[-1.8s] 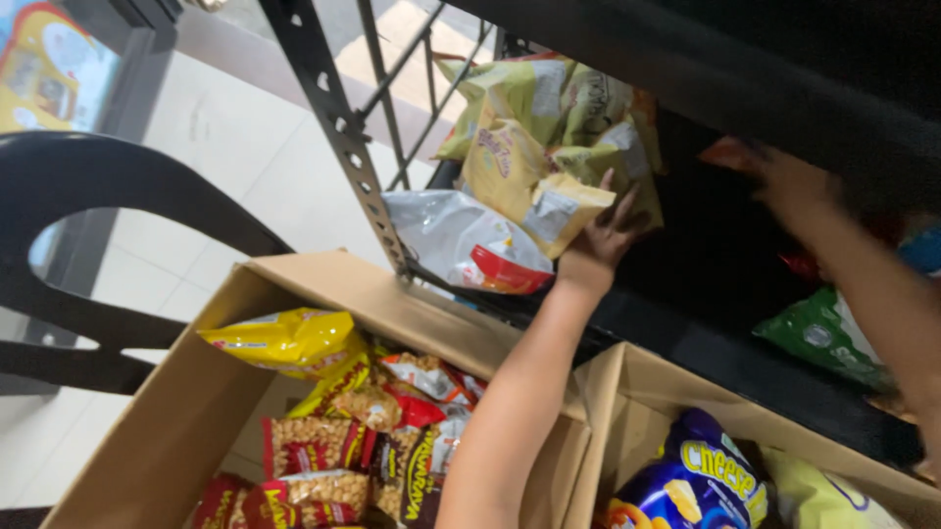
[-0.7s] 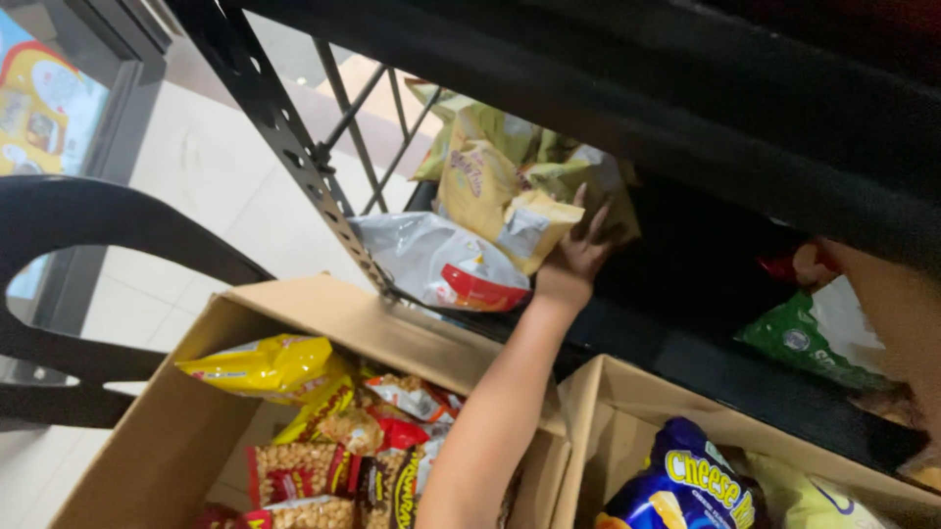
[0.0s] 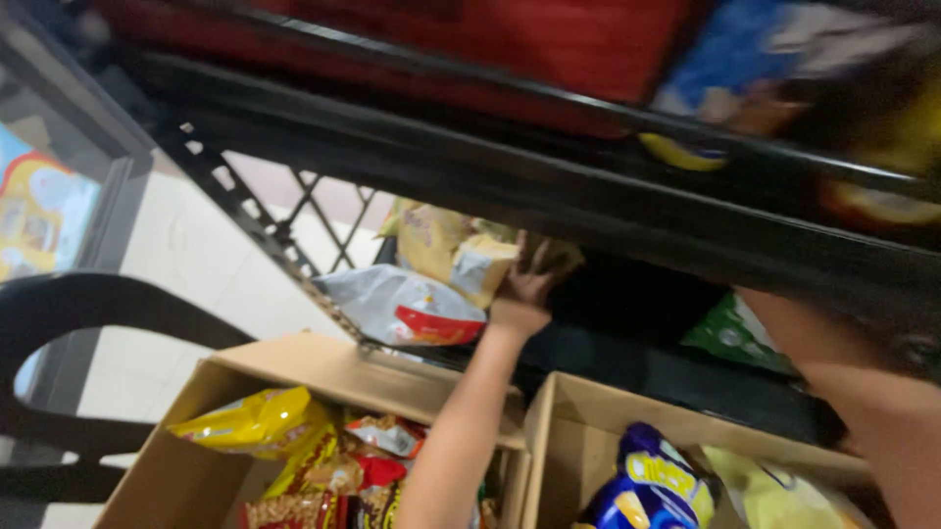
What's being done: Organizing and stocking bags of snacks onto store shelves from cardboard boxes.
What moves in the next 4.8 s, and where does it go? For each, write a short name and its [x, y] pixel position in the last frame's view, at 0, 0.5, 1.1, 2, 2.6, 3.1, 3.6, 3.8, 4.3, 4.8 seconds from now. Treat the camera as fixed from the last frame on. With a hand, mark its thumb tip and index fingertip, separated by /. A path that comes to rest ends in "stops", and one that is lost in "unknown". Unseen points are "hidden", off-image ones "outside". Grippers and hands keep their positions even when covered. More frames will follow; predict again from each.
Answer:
blue Cheese Ring bag: [651, 488] [702, 525] outside outside outside [923, 464] [687, 261] [665, 241] [652, 237] [652, 235]
pale yellow Crackling bag: [779, 497] [827, 509] [834, 480] [821, 488] [804, 500] [791, 508] stops
left hand: [548, 290]/[571, 262] [687, 429]/[661, 416] outside/[789, 450] outside outside [788, 501]/[751, 403] [640, 323]/[608, 261] [591, 333]/[580, 281] [579, 332]/[572, 300] [578, 328]/[569, 303]
right hand: [626, 257]/[609, 234] outside/[855, 494] outside/[922, 505] outside outside [857, 485]/outside [668, 255]/[786, 223] [666, 218]/[722, 194] [673, 226]/[682, 210] [666, 227]/[675, 215]

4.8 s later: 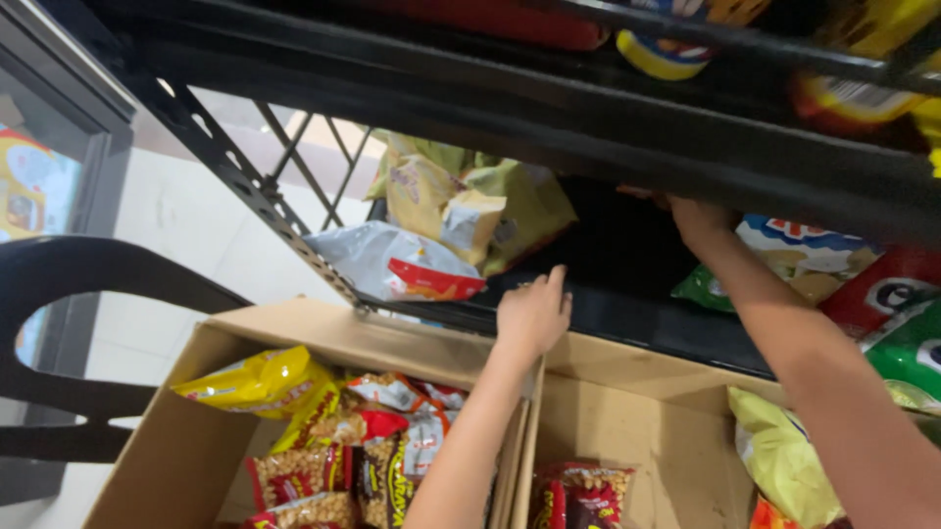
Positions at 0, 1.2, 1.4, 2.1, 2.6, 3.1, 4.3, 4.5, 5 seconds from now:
blue Cheese Ring bag: [641, 191] [745, 194] [745, 194] [745, 194] [745, 194] [745, 194] [745, 194] [745, 194] hidden
blue Cheese Ring bag: [770, 516] [809, 527] outside [750, 430] [811, 437] [818, 410] [730, 418] [722, 368] [713, 208]
left hand: [567, 294]/[556, 270] outside/[825, 526] [838, 527]/[814, 523] [732, 427]/[745, 426] [703, 412]/[734, 411] [695, 408]/[729, 408] [780, 462]/[726, 394] [746, 373]/[679, 312] [672, 256]/[634, 200]
right hand: [658, 181]/[667, 167] outside outside outside outside outside [869, 479]/[872, 431] [770, 429]/[769, 338] [714, 194]/[752, 168]

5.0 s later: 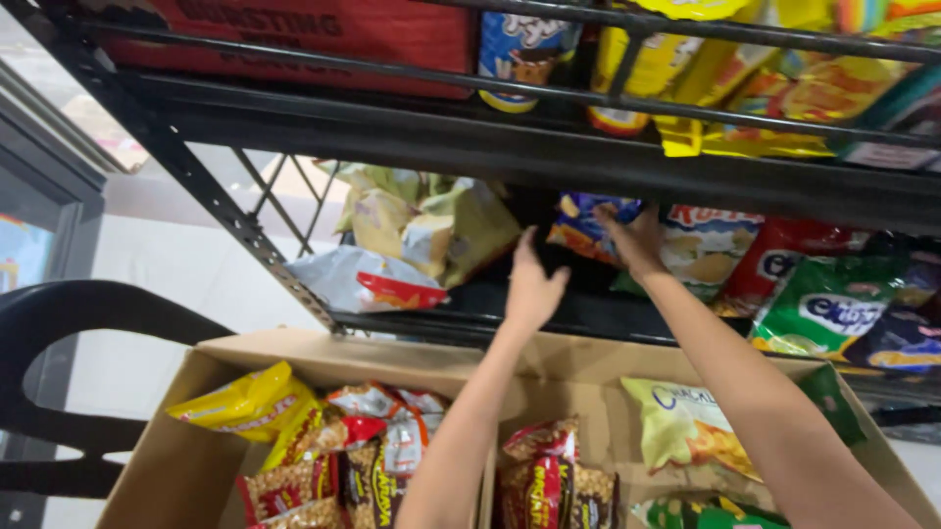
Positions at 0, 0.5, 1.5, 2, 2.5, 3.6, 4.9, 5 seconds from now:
blue Cheese Ring bag: [594, 225] [578, 227] [587, 209] [557, 243] [605, 223] [584, 221] stops
pale yellow Crackling bag: [685, 426] [685, 426] [685, 426] [685, 426] [685, 426] [674, 419] [616, 424] [606, 427]
green Vcut bag: [709, 516] [709, 516] [709, 516] [709, 516] [709, 516] [709, 516] [695, 517] outside
left hand: [560, 265]/[524, 222] [589, 237]/[567, 208] [481, 287]/[483, 275] [477, 290]/[475, 284] [480, 288]/[473, 282] [653, 405]/[637, 404] [610, 390]/[581, 363] [587, 379]/[563, 350]
right hand: [593, 214]/[622, 192] [566, 246]/[606, 211] [541, 246]/[522, 218] [550, 198]/[546, 165] [587, 246]/[544, 236] [707, 440]/[704, 413] [731, 514]/[688, 483] outside/[698, 510]

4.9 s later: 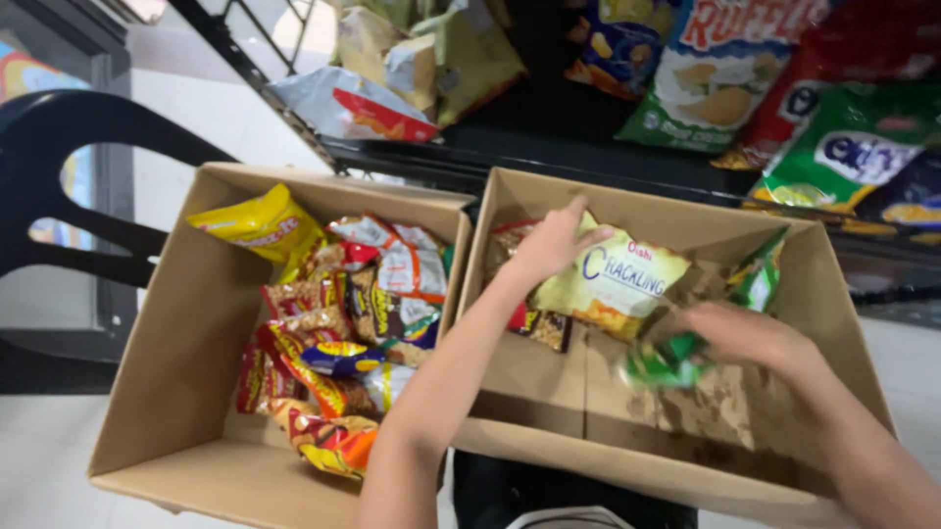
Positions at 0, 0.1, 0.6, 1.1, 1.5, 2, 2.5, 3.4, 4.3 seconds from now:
green Vcut bag: [665, 360] [669, 392] [650, 376] [650, 376] [650, 376] [650, 376] [650, 376] [650, 376] [681, 369]
green Vcut bag: [756, 276] [756, 276] [756, 276] [756, 276] [756, 276] [756, 276] [756, 276] [786, 319] [768, 320]
orange Vcut bag: [331, 441] [331, 441] [331, 441] [331, 441] [293, 461] [278, 309] [424, 182] [659, 62] [708, 54]
small blue Happy packet: [343, 357] [343, 357] [343, 357] [234, 418] [249, 403] stops
left hand: [607, 233]/[584, 207] [583, 215]/[566, 186] [363, 394]/[348, 364] [309, 400]/[290, 366] [347, 436]/[346, 427] [259, 275]/[284, 267] [384, 230]/[365, 192] [666, 110]/[585, 70] [700, 344]/[721, 311]
right hand: [701, 362]/[668, 334] [708, 375]/[669, 354] [601, 342]/[577, 327] [422, 390]/[420, 384] [412, 394]/[407, 386] [410, 360]/[411, 275] [482, 263]/[486, 212] [828, 303]/[823, 280] [805, 326]/[804, 319]

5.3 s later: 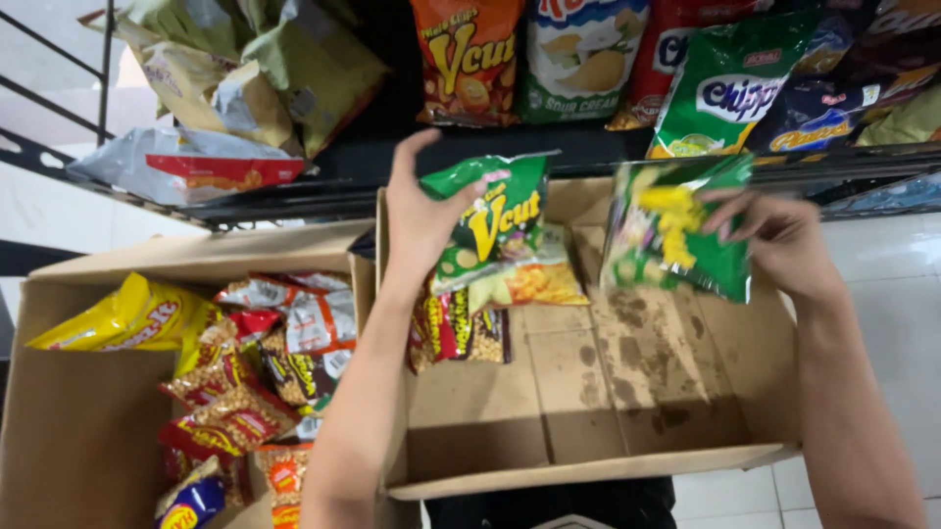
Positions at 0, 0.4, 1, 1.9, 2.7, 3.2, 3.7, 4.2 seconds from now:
pale yellow Crackling bag: [532, 275] [532, 275] [532, 275] [532, 275] [532, 275] [532, 275] [532, 275] [538, 311]
green Vcut bag: [488, 217] [582, 102] stops
green Vcut bag: [678, 229] [658, 286] [663, 230] [620, 129] [604, 145] [609, 145] [601, 149] [575, 132]
left hand: [483, 182]/[450, 145] [562, 80]/[548, 71] [570, 108]/[550, 65] [519, 113]/[526, 91] [551, 150]/[553, 141] [578, 178]/[555, 172] [442, 247]/[433, 246] [462, 397]/[466, 364]
right hand: [725, 237]/[745, 245] [670, 264]/[662, 264] [677, 237]/[694, 191] [652, 118]/[654, 94] [602, 147]/[602, 113] [631, 126]/[639, 104] [540, 205]/[530, 170] [512, 318]/[480, 289]

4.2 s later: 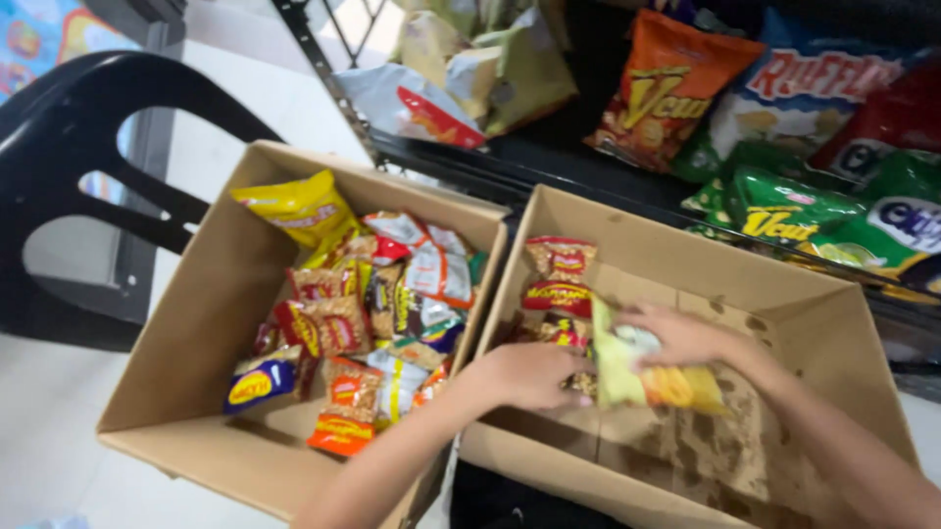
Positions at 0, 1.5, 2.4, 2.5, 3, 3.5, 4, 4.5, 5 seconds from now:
pale yellow Crackling bag: [647, 364] [669, 346] stops
yellow Cheez-It bag: [298, 207] [606, 129] [694, 140] [700, 153] [718, 134] [663, 155] stops
small blue Happy packet: [260, 384] [260, 384] [260, 384] [260, 384] [260, 384] [260, 384] [268, 420] [366, 459] [369, 466]
left hand: [585, 402]/[591, 375] [566, 134]/[526, 56] [635, 89]/[635, 85] [652, 108]/[639, 95] [629, 127]/[604, 87] [221, 287]/[185, 271] [324, 393]/[289, 361] [369, 408]/[348, 408] [424, 396]/[388, 342]
right hand: [632, 357]/[610, 317] [591, 190]/[616, 129] [671, 190]/[675, 173] [665, 193]/[673, 169] [658, 191]/[666, 164] [620, 234]/[615, 214] [614, 270]/[604, 252] [635, 289]/[627, 273] [638, 294]/[633, 278]

